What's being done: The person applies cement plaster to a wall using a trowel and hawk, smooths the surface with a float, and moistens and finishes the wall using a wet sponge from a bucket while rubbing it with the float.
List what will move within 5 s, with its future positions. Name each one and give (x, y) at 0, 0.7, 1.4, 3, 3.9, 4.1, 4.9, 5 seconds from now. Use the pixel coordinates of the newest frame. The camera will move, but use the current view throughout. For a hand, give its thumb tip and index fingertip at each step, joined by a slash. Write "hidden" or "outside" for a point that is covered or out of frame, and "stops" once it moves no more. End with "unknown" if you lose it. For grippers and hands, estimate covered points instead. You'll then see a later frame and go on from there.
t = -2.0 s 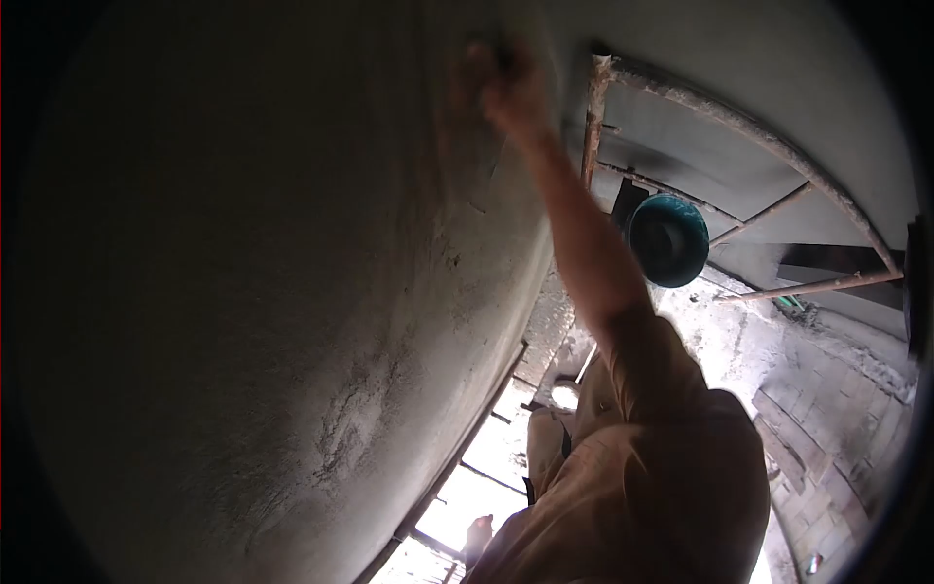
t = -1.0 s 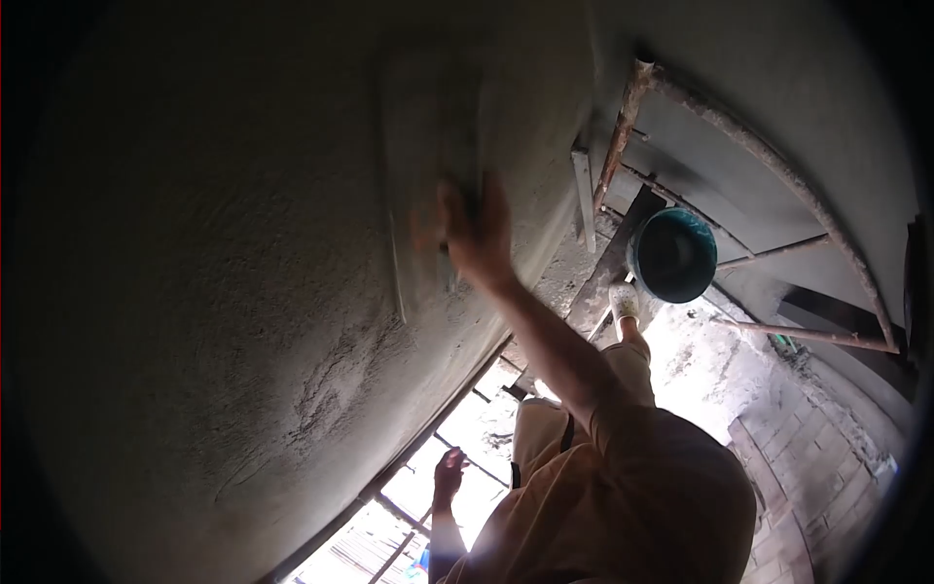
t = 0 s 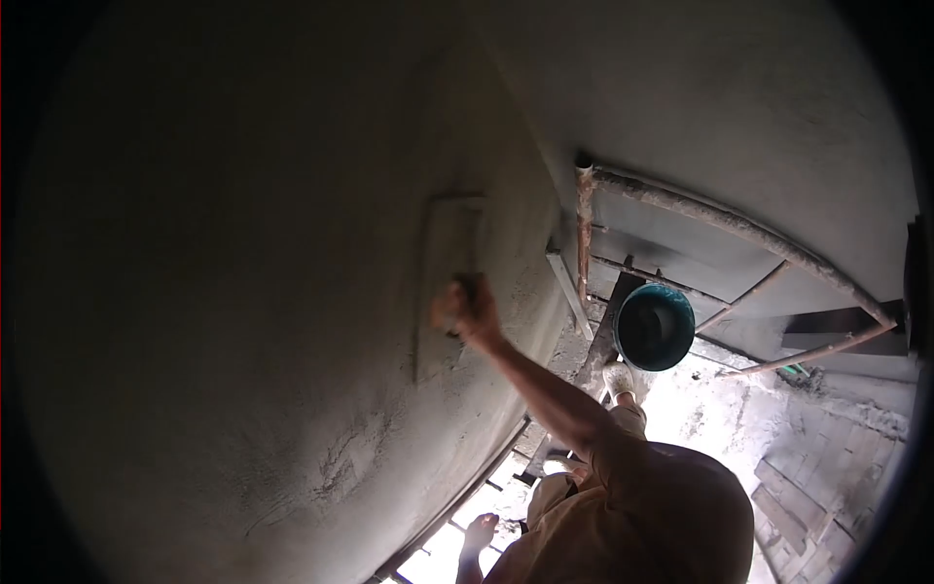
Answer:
rectangular plastering float with handle: (450, 280) (450, 105) (458, 108) (445, 346) (483, 364) (477, 365) (410, 425) (410, 432)
dark green wet sponge: hidden hidden hidden hidden hidden (648, 332) (682, 261) (658, 251)
left hand: (495, 516)/(495, 517) (489, 506)/(489, 507) (477, 483)/(474, 483) (476, 336)/(469, 336) (499, 369)/(490, 366) (487, 366)/(490, 364) (427, 422)/(441, 414) (425, 430)/(437, 423)
right hand: (453, 287)/(460, 271) (452, 114)/(471, 122) (450, 101)/(457, 92) (559, 331)/(559, 311) (620, 331)/(621, 324) (641, 317)/(646, 320) (700, 254)/(660, 241) (673, 239)/(633, 228)

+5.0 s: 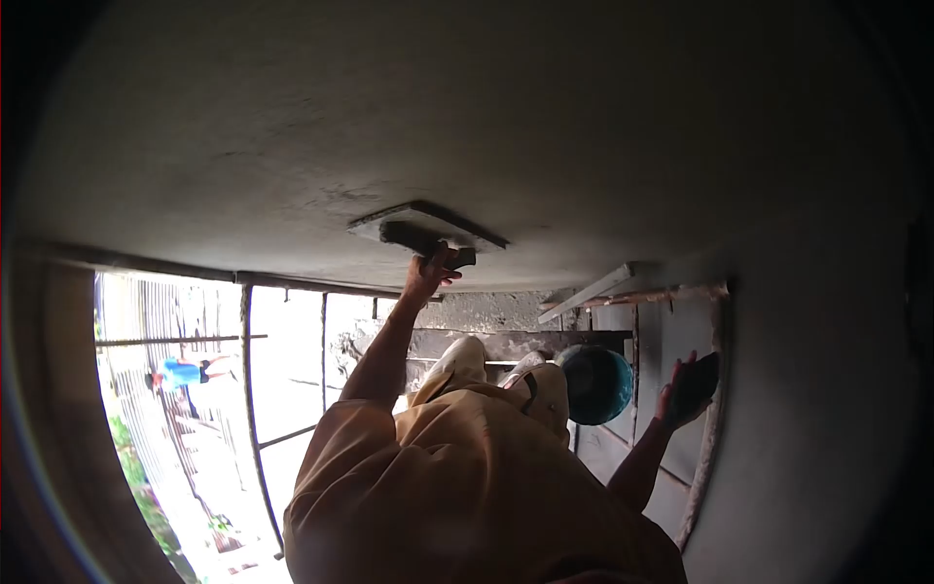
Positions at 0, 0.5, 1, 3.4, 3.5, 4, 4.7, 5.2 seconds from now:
rectangular plastering float with handle: (428, 231) (322, 237) (239, 232) (700, 210) (752, 190) (678, 163) (710, 168) (801, 90)
dark green wet sponge: (693, 387) (478, 300) (444, 144) (646, 476) (647, 486) (676, 430) (673, 413) (702, 375)
left hand: (441, 246)/(449, 250) (336, 254)/(348, 256) (254, 246)/(266, 243) (708, 247)/(704, 245) (759, 238)/(753, 233) (688, 223)/(686, 224) (718, 215)/(717, 216) (782, 135)/(773, 130)
right hand: (707, 397)/(704, 357) (484, 336)/(492, 293) (472, 197)/(463, 169) (659, 459)/(661, 465) (663, 469)/(664, 474) (691, 420)/(689, 422) (679, 407)/(680, 408) (709, 368)/(707, 366)

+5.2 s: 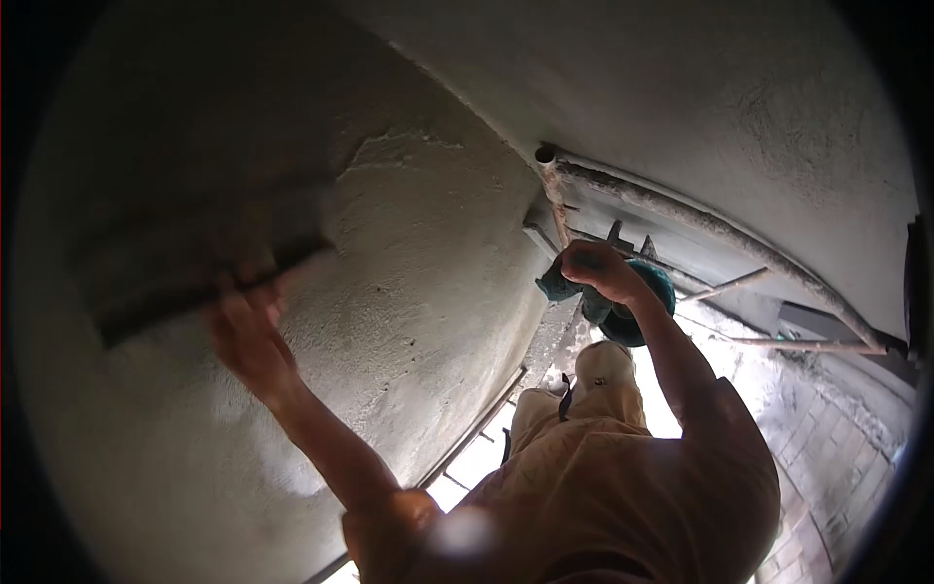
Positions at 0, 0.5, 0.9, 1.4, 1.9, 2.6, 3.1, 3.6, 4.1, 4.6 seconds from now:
rectangular plastering float with handle: (212, 263) (390, 168) (291, 190) (373, 317) (495, 191) (482, 212) (354, 123) (451, 239) (361, 98) (354, 125)
dark green wet sponge: (569, 285) (470, 233) (389, 224) (458, 357) (506, 372) (468, 395) (463, 392) (477, 403) (477, 402) (467, 405)
left hand: (246, 292)/(258, 270) (440, 193)/(441, 193) (349, 235)/(358, 215) (423, 336)/(437, 318) (493, 367)/(508, 357) (441, 396)/(474, 390) (443, 396)/(473, 382) (457, 405)/(480, 393) (450, 398)/(478, 390) (447, 401)/(469, 398)
right hand: (564, 274)/(566, 271) (451, 225)/(451, 178) (316, 189)/(313, 159) (408, 330)/(403, 307) (507, 198)/(508, 186) (495, 221)/(492, 208) (378, 151)/(394, 134) (469, 250)/(471, 239) (370, 109)/(397, 85) (324, 94)/(360, 66)

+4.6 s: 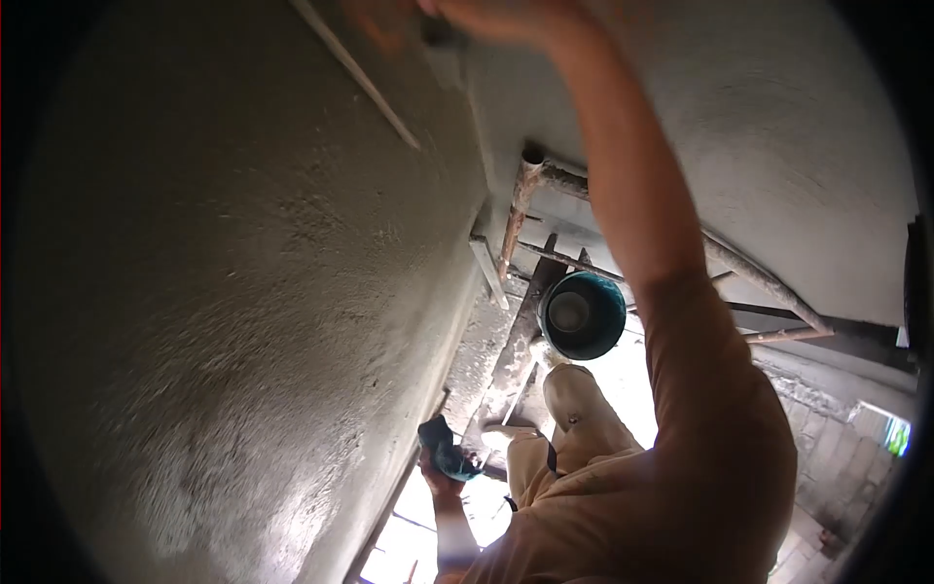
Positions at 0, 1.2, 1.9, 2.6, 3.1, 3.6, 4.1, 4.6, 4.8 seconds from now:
rectangular plastering float with handle: (387, 44) (405, 88) (464, 151) (419, 246) (391, 120) (471, 194) (389, 19) (427, 98) (474, 171)
dark green wet sponge: (445, 448) (441, 473) (458, 496) (442, 494) (453, 498) (454, 468) (446, 484) (451, 481) (463, 501)
left hand: (420, 447)/(446, 439) (422, 470)/(440, 462) (453, 494)/(461, 487) (424, 494)/(443, 486) (435, 496)/(452, 489) (431, 467)/(457, 464) (428, 480)/(448, 478) (434, 475)/(453, 476) (450, 496)/(461, 492)
right hand: outside outside (474, 164)/(479, 145) (433, 261)/(440, 243) (393, 143)/(406, 125) (482, 200)/(480, 189) (385, 82)/(406, 27) (441, 121)/(446, 106) (470, 189)/(472, 184)

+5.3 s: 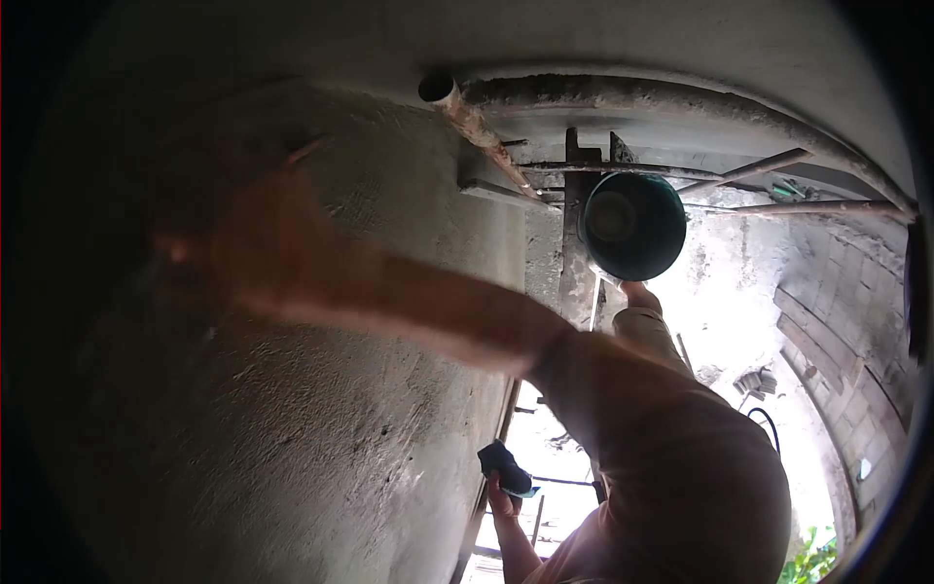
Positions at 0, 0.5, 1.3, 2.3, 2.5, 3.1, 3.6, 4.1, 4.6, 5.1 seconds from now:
rectangular plastering float with handle: (182, 277) (329, 363) (364, 246) (395, 202) (363, 213) (357, 211) (356, 245) (383, 262) (415, 168) (348, 180)
dark green wet sponge: (506, 470) (531, 476) (531, 467) (539, 459) (530, 456) (528, 454) (527, 447) (539, 450) (539, 445) (516, 450)
left hand: (491, 472)/(507, 466) (515, 470)/(527, 463) (516, 467)/(527, 460) (524, 457)/(533, 448) (516, 456)/(527, 448) (516, 456)/(528, 446) (511, 449)/(525, 439) (524, 449)/(535, 439) (525, 448)/(535, 437) (501, 456)/(516, 444)
right hand: (191, 261)/(187, 231) (360, 361)/(356, 350) (399, 239)/(397, 231) (418, 203)/(422, 196) (398, 196)/(398, 184) (393, 207)/(386, 189) (398, 238)/(397, 227) (410, 260)/(413, 252) (418, 184)/(418, 167) (366, 202)/(369, 187)

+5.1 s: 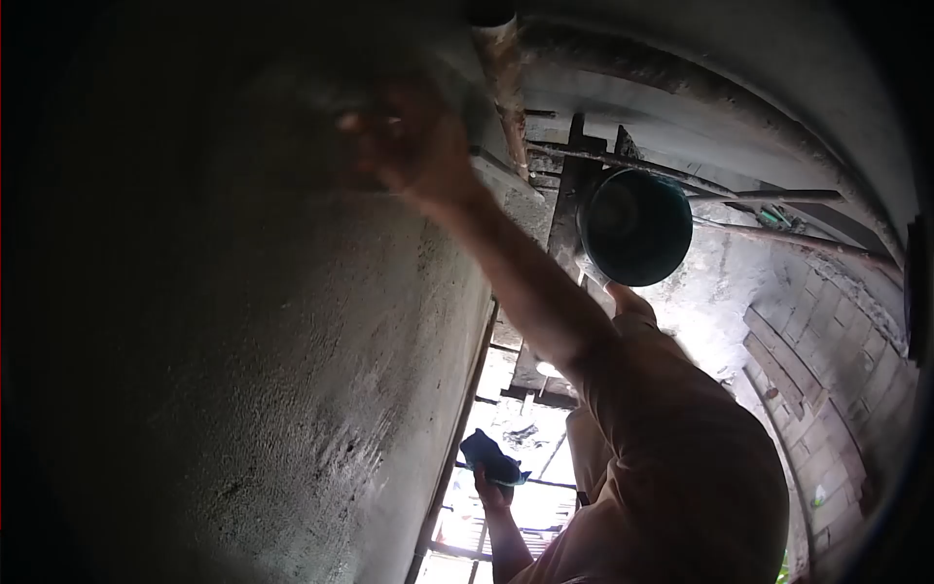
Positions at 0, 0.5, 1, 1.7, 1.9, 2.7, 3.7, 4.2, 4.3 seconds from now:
rectangular plastering float with handle: (336, 117) (441, 194) (438, 178) (428, 225) (438, 162) (432, 156) (303, 283) (171, 514) hidden
dark green wet sponge: (492, 458) (497, 477) (493, 471) (510, 460) (503, 462) (511, 448) (483, 491) (442, 530) (443, 542)
left hand: (475, 465)/(491, 452) (484, 480)/(495, 468) (480, 472)/(490, 458) (495, 463)/(504, 451) (487, 461)/(502, 447) (494, 448)/(509, 432) (467, 492)/(480, 471) (426, 541)/(443, 503) (426, 555)/(442, 511)
right hand: (356, 151)/(363, 130) (442, 176)/(444, 185) (439, 162)/(440, 169) (436, 189)/(435, 195) (442, 144)/(440, 161) (434, 142)/(434, 152) (316, 271)/(316, 260) (189, 539)/(172, 494) unknown

